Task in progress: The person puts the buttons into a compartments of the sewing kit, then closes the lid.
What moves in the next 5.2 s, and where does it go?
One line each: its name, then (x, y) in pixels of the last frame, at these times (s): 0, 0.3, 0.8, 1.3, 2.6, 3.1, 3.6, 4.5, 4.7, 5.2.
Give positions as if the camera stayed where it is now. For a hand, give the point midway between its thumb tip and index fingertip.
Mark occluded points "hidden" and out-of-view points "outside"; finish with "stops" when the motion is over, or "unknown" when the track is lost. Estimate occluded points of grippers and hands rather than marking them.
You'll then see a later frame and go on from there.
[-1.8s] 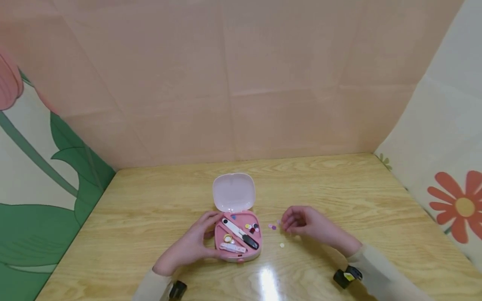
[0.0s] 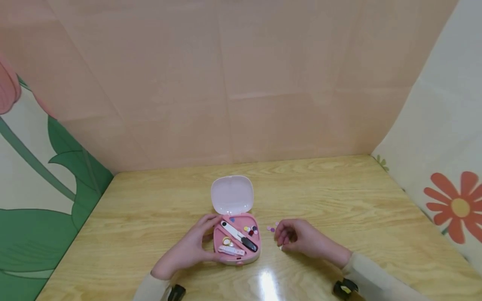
pale yellow button: (280, 247) (281, 247) (282, 246) (283, 239) (273, 224) (266, 221) (257, 220) (249, 221) stops
right hand: (289, 245) (289, 245) (289, 244) (290, 235) (282, 220) (274, 216) (266, 214) (257, 216) stops

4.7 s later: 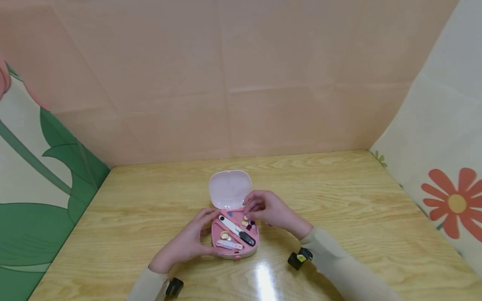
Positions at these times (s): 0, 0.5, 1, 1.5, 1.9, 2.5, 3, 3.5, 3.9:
right hand: (253, 212) (253, 212) (257, 210) (272, 208) (280, 208) (288, 210) (288, 213) stops

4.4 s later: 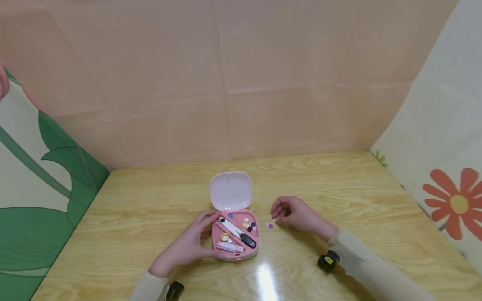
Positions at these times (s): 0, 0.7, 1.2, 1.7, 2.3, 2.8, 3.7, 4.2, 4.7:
light pink button: (274, 221) (275, 221) (276, 221) (276, 220) (276, 218) (277, 216) (262, 212) (254, 216) (247, 221)
right hand: (283, 217) (283, 218) (284, 218) (286, 218) (286, 215) (286, 212) (270, 207) (262, 210) (256, 214)

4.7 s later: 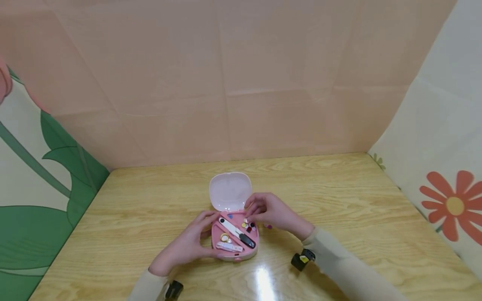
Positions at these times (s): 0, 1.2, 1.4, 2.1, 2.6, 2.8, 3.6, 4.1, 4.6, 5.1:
right hand: (255, 215) (267, 212) (272, 215) (279, 222) (278, 224) (278, 224) (277, 223) (278, 225) (280, 223) (278, 217)

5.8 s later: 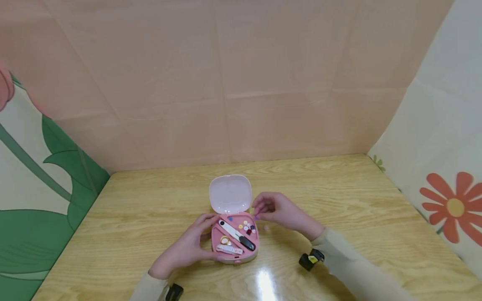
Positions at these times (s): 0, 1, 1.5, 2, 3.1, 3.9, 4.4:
purple button: (257, 217) (246, 222) stops
right hand: (264, 214) (255, 218) (261, 216) (268, 218) (273, 223) stops

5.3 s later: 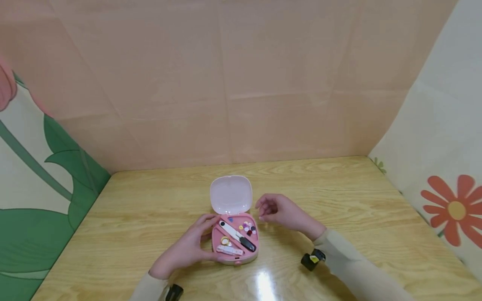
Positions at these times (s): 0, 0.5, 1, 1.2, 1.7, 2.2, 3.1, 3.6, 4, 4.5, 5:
light pink button: (260, 219) (253, 218) (246, 221) (247, 223) (247, 223) (247, 223) (247, 223) (247, 223) (247, 223) hidden hidden
pink sewing kit lid: (231, 195) (231, 195) (231, 195) (231, 195) (231, 195) (231, 195) (231, 195) (231, 198) (233, 205) (233, 214) (236, 232)
right hand: (268, 215) (260, 214) (256, 215) (258, 211) (270, 195) (277, 184) (274, 180) (275, 180) (275, 182) (274, 186) (273, 192)

